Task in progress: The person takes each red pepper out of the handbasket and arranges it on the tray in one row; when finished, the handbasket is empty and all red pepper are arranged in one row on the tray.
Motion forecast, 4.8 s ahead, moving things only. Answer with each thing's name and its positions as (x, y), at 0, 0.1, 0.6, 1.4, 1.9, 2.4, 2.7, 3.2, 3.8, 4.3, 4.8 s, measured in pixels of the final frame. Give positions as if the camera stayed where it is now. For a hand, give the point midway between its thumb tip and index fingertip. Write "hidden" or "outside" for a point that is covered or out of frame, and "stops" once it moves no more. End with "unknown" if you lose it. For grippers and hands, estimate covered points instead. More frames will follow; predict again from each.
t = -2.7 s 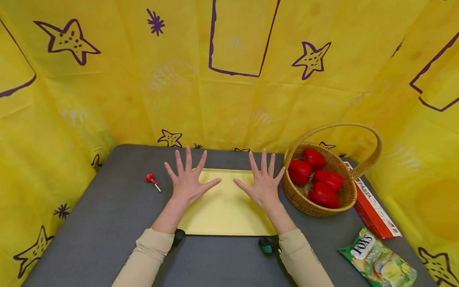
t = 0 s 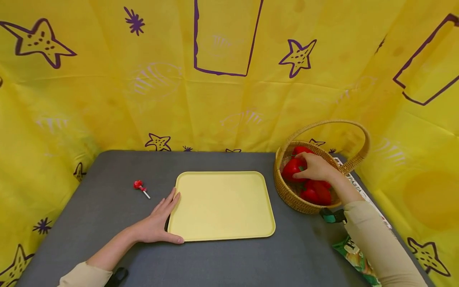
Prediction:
red bell pepper: (293, 170) (293, 171) (294, 174) (295, 173) (298, 171) (298, 170) (291, 170) (273, 175) (251, 184) (236, 187) (222, 190)
right hand: (294, 168) (293, 169) (291, 173) (294, 175) (297, 171) (297, 169) (291, 170) (273, 175) (250, 185) (236, 188) (221, 190)

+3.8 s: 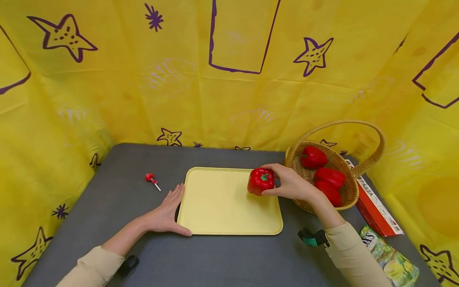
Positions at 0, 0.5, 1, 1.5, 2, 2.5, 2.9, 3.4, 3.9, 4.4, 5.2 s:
red bell pepper: (261, 181) (247, 184) (232, 186) (218, 185) (207, 187) (197, 187) (193, 189) stops
right hand: (260, 183) (246, 185) (231, 187) (216, 186) (204, 186) (195, 188) (191, 189) (191, 191) (191, 192) (198, 189) (224, 182)

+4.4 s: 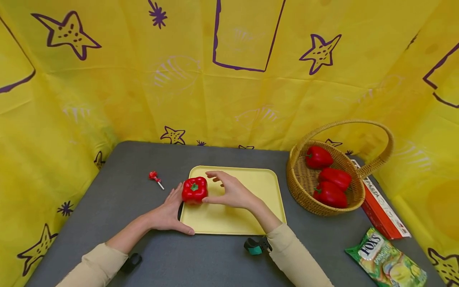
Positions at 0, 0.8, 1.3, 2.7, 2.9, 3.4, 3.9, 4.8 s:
red bell pepper: (330, 195) (330, 195) (330, 195) (330, 195) (330, 195) (330, 195) (329, 191) (322, 187)
right hand: (202, 188) (227, 181) (248, 181) (304, 181) (307, 182) (315, 186) (318, 190) (312, 188)

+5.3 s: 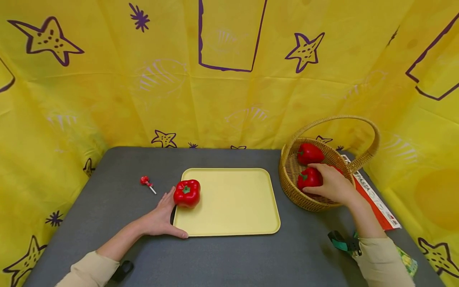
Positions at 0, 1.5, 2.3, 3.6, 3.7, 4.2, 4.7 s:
red bell pepper: (311, 180) (270, 180) (242, 187) (223, 192) (221, 192) (217, 192) (214, 192)
right hand: (304, 179) (264, 179) (239, 187) (221, 191) (220, 191) (216, 191) (213, 191)

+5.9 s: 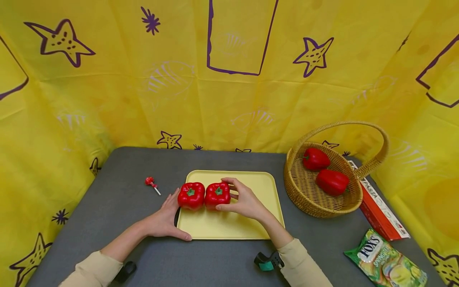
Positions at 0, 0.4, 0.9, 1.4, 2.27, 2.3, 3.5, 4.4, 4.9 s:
right hand: (216, 194) (217, 195) (223, 192) (237, 187) (272, 181) (274, 181) (305, 170) (310, 159) (311, 155)

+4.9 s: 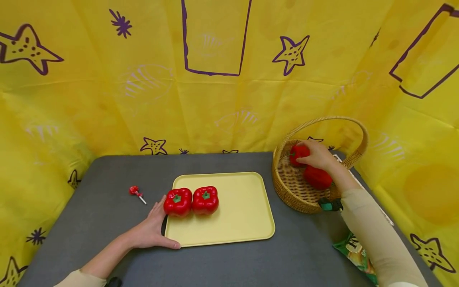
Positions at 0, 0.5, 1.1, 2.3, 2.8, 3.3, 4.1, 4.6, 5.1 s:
red bell pepper: (300, 154) (299, 154) (298, 154) (295, 155) (294, 155) (295, 156) (296, 165) (295, 167) (294, 168)
right hand: (296, 153) (295, 152) (296, 152) (294, 153) (295, 153) (296, 154) (298, 162) (299, 166) (298, 166)

